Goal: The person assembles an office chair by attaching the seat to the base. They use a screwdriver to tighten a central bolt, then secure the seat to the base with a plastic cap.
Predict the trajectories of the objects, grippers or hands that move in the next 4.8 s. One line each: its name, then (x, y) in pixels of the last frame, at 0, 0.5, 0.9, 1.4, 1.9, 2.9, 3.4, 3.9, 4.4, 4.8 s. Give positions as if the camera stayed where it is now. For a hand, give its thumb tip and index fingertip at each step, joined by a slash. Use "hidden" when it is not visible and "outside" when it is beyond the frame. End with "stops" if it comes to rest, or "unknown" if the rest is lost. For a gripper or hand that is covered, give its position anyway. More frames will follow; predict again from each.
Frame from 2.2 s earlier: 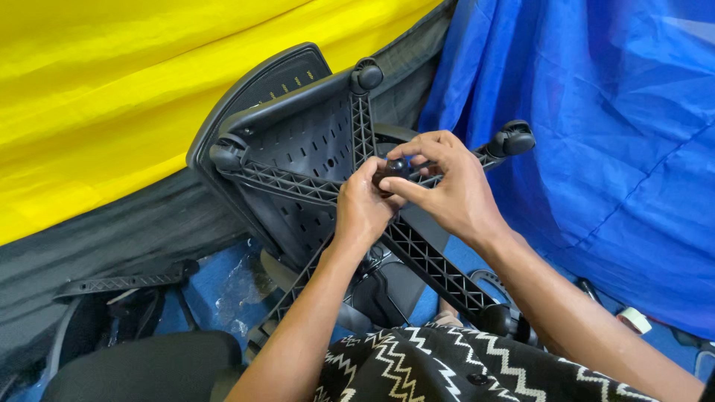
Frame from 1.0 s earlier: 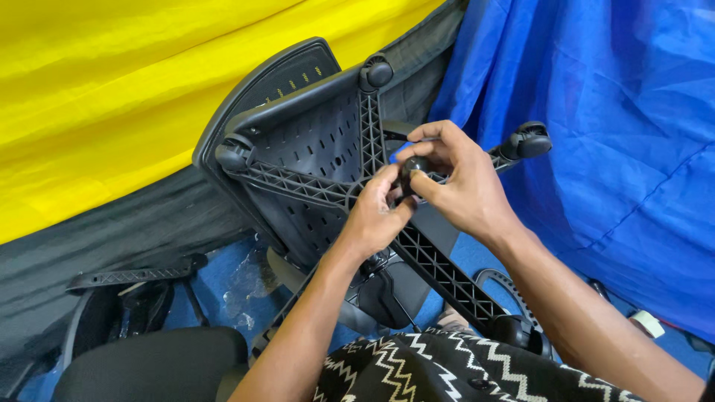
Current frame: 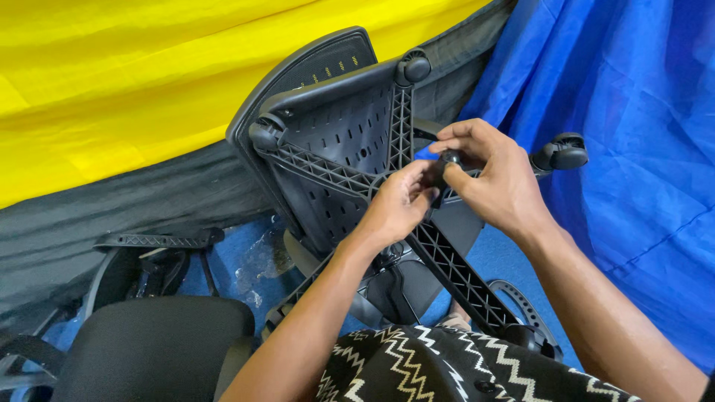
left hand: (439, 193)/(448, 165) (440, 189)/(446, 159) (440, 190)/(437, 162) (442, 191)/(450, 165) (447, 187)/(452, 161) (445, 192)/(442, 173) (444, 196)/(442, 177) (443, 199)/(442, 178) (443, 199)/(454, 179) (438, 187)/(452, 163)
right hand: (449, 164)/(443, 135) (444, 161)/(440, 144) (434, 161)/(440, 140) (440, 160)/(435, 139) (446, 158)/(442, 140) (437, 165)/(440, 149) (439, 168)/(445, 147) (440, 170)/(439, 147) (448, 171)/(436, 151) (441, 174)/(430, 133)

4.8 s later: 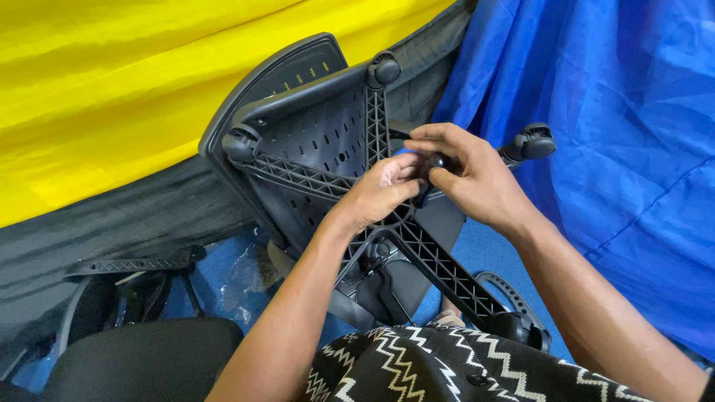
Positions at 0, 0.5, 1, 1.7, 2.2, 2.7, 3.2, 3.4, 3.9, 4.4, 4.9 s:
black-handled screwdriver: (430, 171) (426, 169) (434, 170) (427, 163) (425, 168) (435, 169) (430, 171) (432, 173) (430, 153) (391, 187) (382, 183)
left hand: (424, 187)/(436, 163) (425, 192)/(433, 172) (425, 186)/(428, 168) (430, 192)/(433, 165) (429, 191)/(438, 173) (431, 196)/(431, 173) (438, 196)/(434, 179) (433, 193)/(438, 176) (406, 194)/(423, 173) (378, 217)/(389, 199) (380, 208)/(393, 180)
right hand: (427, 174)/(413, 134) (426, 166)/(419, 148) (432, 173)/(420, 139) (424, 165)/(428, 139) (427, 166)/(416, 142) (434, 171)/(428, 151) (429, 177)/(433, 148) (438, 173)/(434, 155) (446, 143)/(432, 107) (402, 179)/(386, 147) (392, 187)/(374, 168)

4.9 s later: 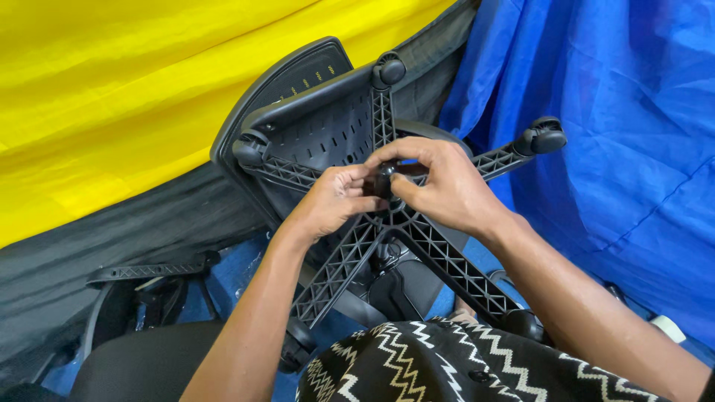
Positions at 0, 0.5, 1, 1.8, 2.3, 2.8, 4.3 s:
black-handled screwdriver: (383, 180) (369, 152) (372, 168) (361, 177) (358, 176) (368, 170) (369, 167)
left hand: (383, 205)/(395, 176) (372, 181)/(374, 147) (367, 198)/(369, 170) (368, 200)/(375, 180) (365, 201)/(375, 185) (366, 195)/(369, 177) (379, 195)/(373, 177)
right hand: (392, 183)/(374, 165) (360, 151)/(356, 126) (365, 169)/(372, 144) (365, 185)/(353, 157) (361, 180)/(345, 158) (373, 168)/(359, 135) (362, 175)/(366, 152)

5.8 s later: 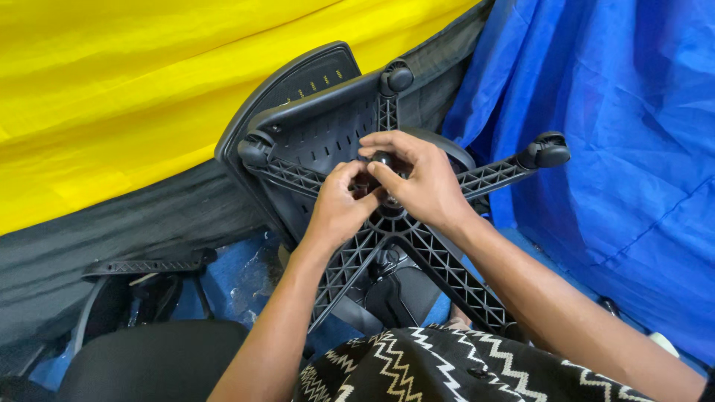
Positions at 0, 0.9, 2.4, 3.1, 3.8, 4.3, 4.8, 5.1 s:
left hand: (386, 192)/(375, 174) (378, 202)/(382, 190) (376, 203)/(367, 193) (372, 206)/(364, 194) (375, 207)/(371, 194) (372, 200)/(359, 193) (376, 215)/(375, 203) (372, 207)/(366, 191)
right hand: (375, 169)/(365, 143) (374, 167)/(358, 152) (347, 159)/(353, 158) (339, 156)/(346, 162) (334, 156)/(345, 166) (346, 149)/(350, 147) (346, 148)/(348, 162) (344, 160)/(350, 169)

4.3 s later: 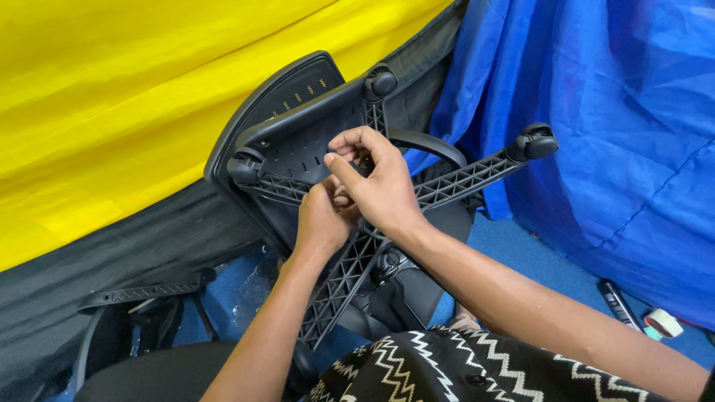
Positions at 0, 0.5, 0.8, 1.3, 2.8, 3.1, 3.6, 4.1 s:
black-handled screwdriver: (361, 171) (362, 180) (365, 181) (364, 185) (361, 183) (361, 185) (361, 184) (370, 182)
left hand: (363, 204)/(349, 198) (368, 218)/(367, 206) (364, 211)/(357, 195) (369, 217)/(347, 215) (375, 207)/(374, 186) (377, 206)/(368, 191) (368, 208)/(374, 184) (364, 208)/(369, 186)
right hand: (332, 156)/(336, 154) (332, 156)/(335, 169) (331, 168)/(338, 175) (340, 189)/(352, 176) (367, 187)/(356, 164) (355, 197)/(362, 169) (365, 189)/(353, 156) (373, 186)/(358, 161)

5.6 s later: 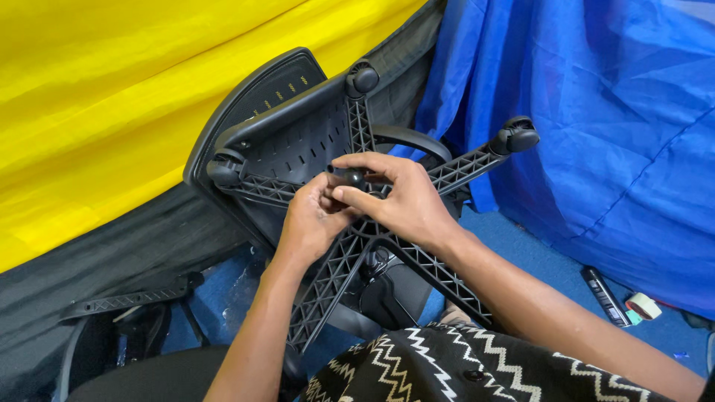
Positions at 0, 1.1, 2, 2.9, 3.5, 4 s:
black-handled screwdriver: (350, 183) (363, 188) (352, 190) (367, 184) (367, 186) (361, 183)
left hand: (361, 207)/(354, 188) (361, 217)/(370, 191) (371, 208)/(356, 188) (367, 212)/(372, 187) (369, 206)/(370, 180) (371, 199)/(362, 177)
right hand: (346, 194)/(339, 166) (365, 196)/(349, 160) (346, 194)/(345, 175) (370, 193)/(352, 145) (370, 190)/(355, 175) (361, 190)/(352, 159)

